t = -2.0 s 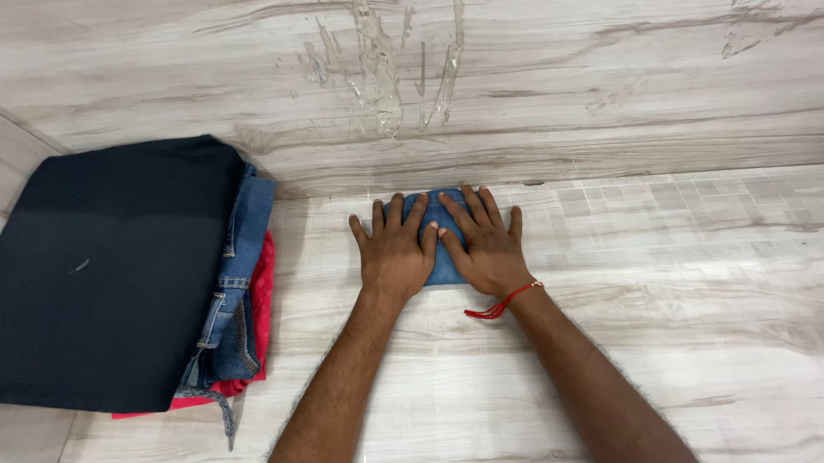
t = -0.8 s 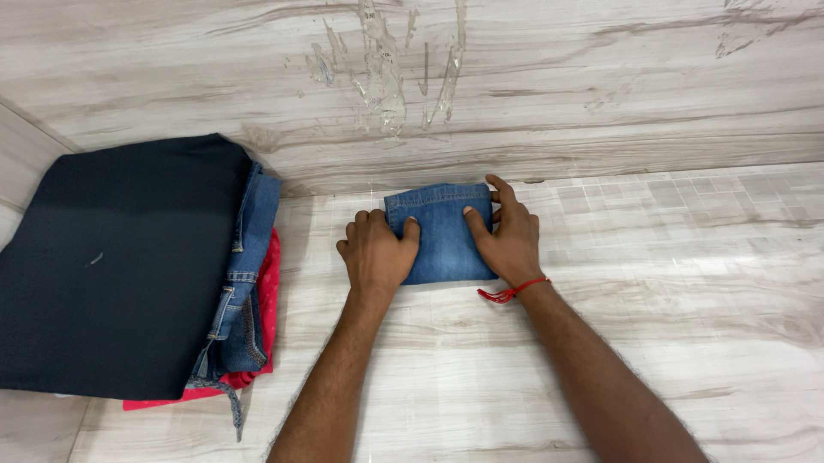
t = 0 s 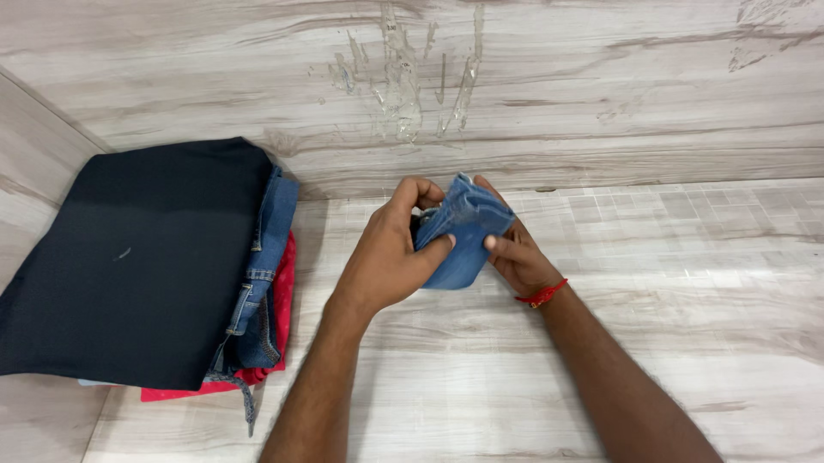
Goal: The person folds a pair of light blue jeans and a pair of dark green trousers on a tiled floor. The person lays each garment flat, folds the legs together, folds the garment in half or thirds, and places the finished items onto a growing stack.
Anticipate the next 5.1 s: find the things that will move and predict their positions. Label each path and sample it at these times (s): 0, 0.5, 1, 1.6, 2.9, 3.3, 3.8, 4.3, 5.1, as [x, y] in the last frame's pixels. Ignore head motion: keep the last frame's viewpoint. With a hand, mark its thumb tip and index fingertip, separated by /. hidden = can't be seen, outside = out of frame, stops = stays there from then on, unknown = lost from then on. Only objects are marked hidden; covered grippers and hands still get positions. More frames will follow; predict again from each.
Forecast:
folded blue denim jeans: [461, 233] [336, 262] [87, 188] [109, 176] [254, 170] stops
left hand: [453, 237]/[442, 196] [276, 275]/[291, 229] [16, 247]/[60, 188] [121, 169]/[97, 131] [492, 273]/[486, 239] [650, 291]/[637, 255] [651, 287]/[627, 246] [729, 289]/[701, 239] [736, 297]/[711, 242]
right hand: [484, 239]/[479, 184] [378, 294]/[366, 245] [185, 210]/[107, 176] [135, 204]/[130, 158] [572, 282]/[587, 239] [705, 281]/[754, 247] [696, 258]/[743, 233] outside outside

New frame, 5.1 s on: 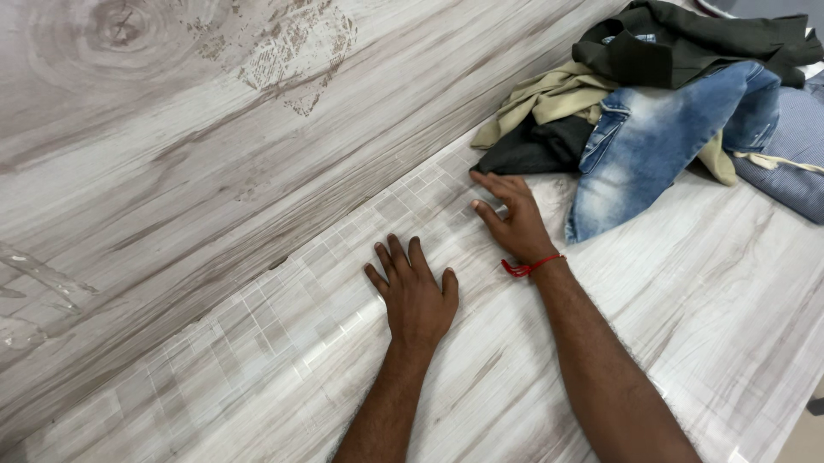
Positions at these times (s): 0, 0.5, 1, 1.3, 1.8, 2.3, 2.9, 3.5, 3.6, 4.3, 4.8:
faded light blue jeans with printed pocket: [663, 139] [663, 139] [666, 145] [628, 153] [184, 394] [207, 421] outside outside outside outside [249, 451]
charcoal black garment: [538, 148] [530, 178] [528, 208] stops
left hand: [449, 270]/[409, 239] [463, 233]/[439, 205] [607, 202]/[579, 189] [560, 168]/[553, 171] [102, 302]/[102, 303] [281, 366]/[255, 363] [369, 382]/[358, 344] [301, 378]/[263, 347] [229, 379]/[196, 334] outside/[301, 363] [285, 429]/[307, 370]
right hand: [471, 205]/[472, 173] [464, 207]/[481, 162] [447, 240]/[440, 194] [440, 231]/[444, 185] [423, 257]/[419, 212] [404, 295]/[399, 264] [371, 365]/[332, 260] [394, 326]/[349, 251] [397, 319]/[352, 243] [424, 270]/[366, 229] [424, 259]/[377, 239]

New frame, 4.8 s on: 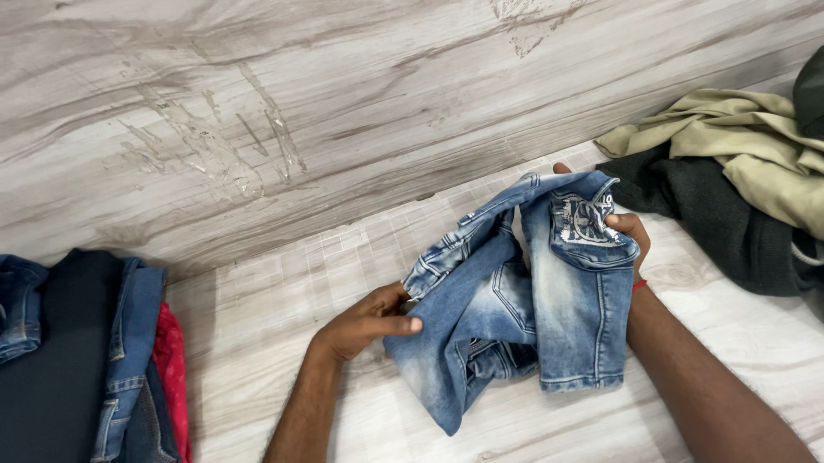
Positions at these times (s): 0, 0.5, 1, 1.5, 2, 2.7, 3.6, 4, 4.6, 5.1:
faded light blue jeans with printed pocket: [512, 293] [477, 277] [453, 257] [439, 257] [466, 294] [358, 293] [358, 291] [356, 292] [364, 305] [363, 315]
left hand: [416, 329]/[431, 293] [384, 275]/[399, 271] [321, 261]/[293, 259] [275, 303]/[255, 292] [426, 308]/[433, 300] [310, 311]/[299, 275] [373, 336]/[346, 268] [389, 336]/[354, 272] [379, 300]/[354, 272] [327, 304]/[331, 272]
right hand: [602, 221]/[548, 190] [604, 233]/[567, 228] [558, 243]/[542, 255] [533, 244]/[510, 247] [540, 242]/[513, 239] [556, 303]/[502, 244] [557, 201]/[583, 168] [483, 319]/[466, 272] [483, 395]/[450, 369] [515, 325]/[480, 329]

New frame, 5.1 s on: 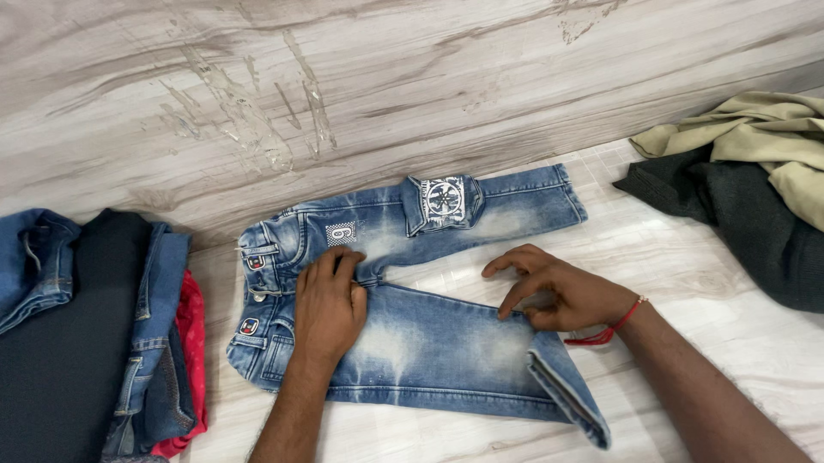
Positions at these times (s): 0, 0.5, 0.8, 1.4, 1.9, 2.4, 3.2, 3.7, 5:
faded light blue jeans with printed pocket: [386, 298] [372, 315] [371, 315] [386, 316] [400, 309] [415, 303] [412, 304] [417, 305] [402, 247]
left hand: [351, 284]/[357, 253] [323, 291]/[313, 282] [336, 292]/[328, 260] [363, 301]/[350, 262] [392, 303]/[367, 257] [391, 305]/[350, 257] [449, 458]/[451, 372] [417, 386]/[419, 377] [359, 214]/[359, 208]
right hand: [539, 322]/[503, 323] [552, 312]/[517, 289] [547, 322]/[513, 300] [525, 276]/[515, 238] [514, 300]/[497, 227] [558, 307]/[533, 222] [554, 303]/[536, 239] [554, 286]/[539, 230] [526, 311]/[512, 278]

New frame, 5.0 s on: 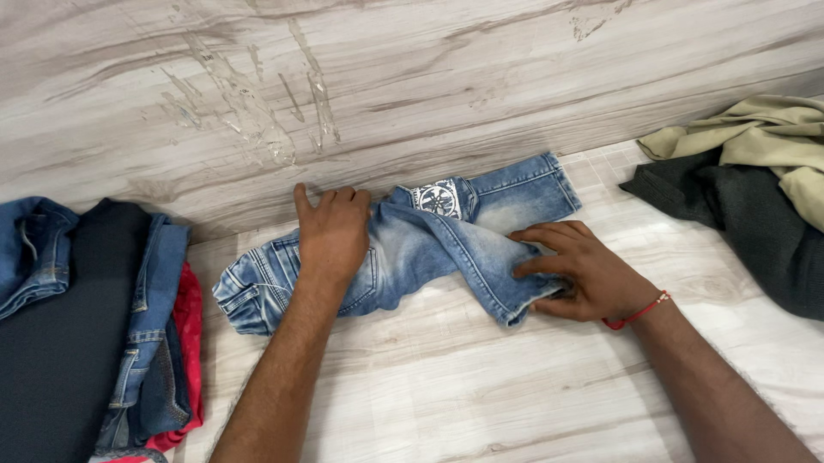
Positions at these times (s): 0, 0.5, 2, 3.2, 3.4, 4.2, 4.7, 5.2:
faded light blue jeans with printed pocket: [406, 244] [424, 243] [409, 236] [410, 240] [408, 244] [418, 252] [422, 261] [420, 234]
left hand: [363, 210]/[363, 204] [315, 292]/[274, 263] [237, 290]/[222, 268] [344, 298]/[324, 264] [320, 297]/[297, 269] [265, 289]/[228, 284] [262, 301]/[258, 299] [220, 318]/[227, 277]
right hand: [530, 311]/[516, 278] [585, 210]/[570, 205] [556, 181]/[577, 174] [510, 223]/[505, 185] [527, 215]/[526, 178] [557, 198]/[576, 162] [576, 189]/[585, 147] [577, 178]/[590, 154]

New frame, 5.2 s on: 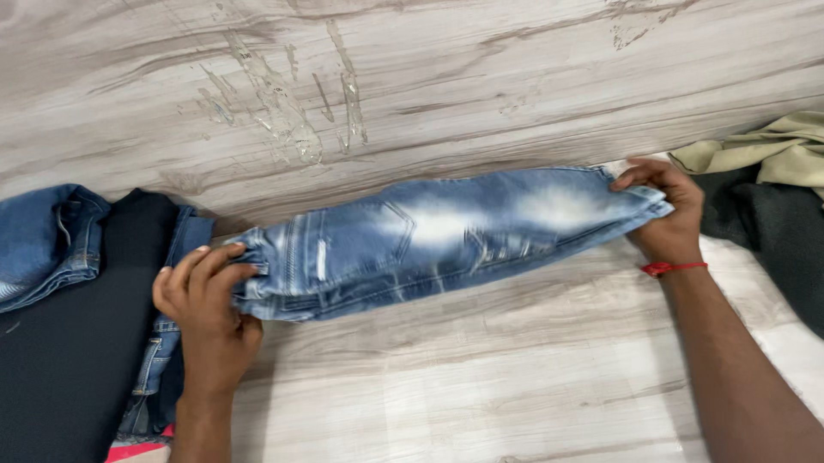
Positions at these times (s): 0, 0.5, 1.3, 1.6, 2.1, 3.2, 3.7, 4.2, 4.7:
faded light blue jeans with printed pocket: [444, 239] [448, 246] [449, 243] [455, 240] [478, 236] [492, 233] [493, 231] [501, 234] [482, 247]
left hand: [243, 311]/[253, 272] [327, 299]/[326, 269] [440, 264]/[428, 219] [455, 261]/[420, 224] [490, 293]/[465, 242] [477, 259]/[471, 209] [489, 261]/[473, 208] [505, 266]/[485, 211] [478, 195]/[498, 183]
right hand: [608, 191]/[624, 167] [604, 211]/[601, 192] [626, 200]/[608, 189] [616, 211]/[613, 192] [665, 199]/[658, 177] [686, 188]/[682, 159] [688, 183]/[682, 155] [637, 154]/[633, 121] [564, 183]/[550, 151]

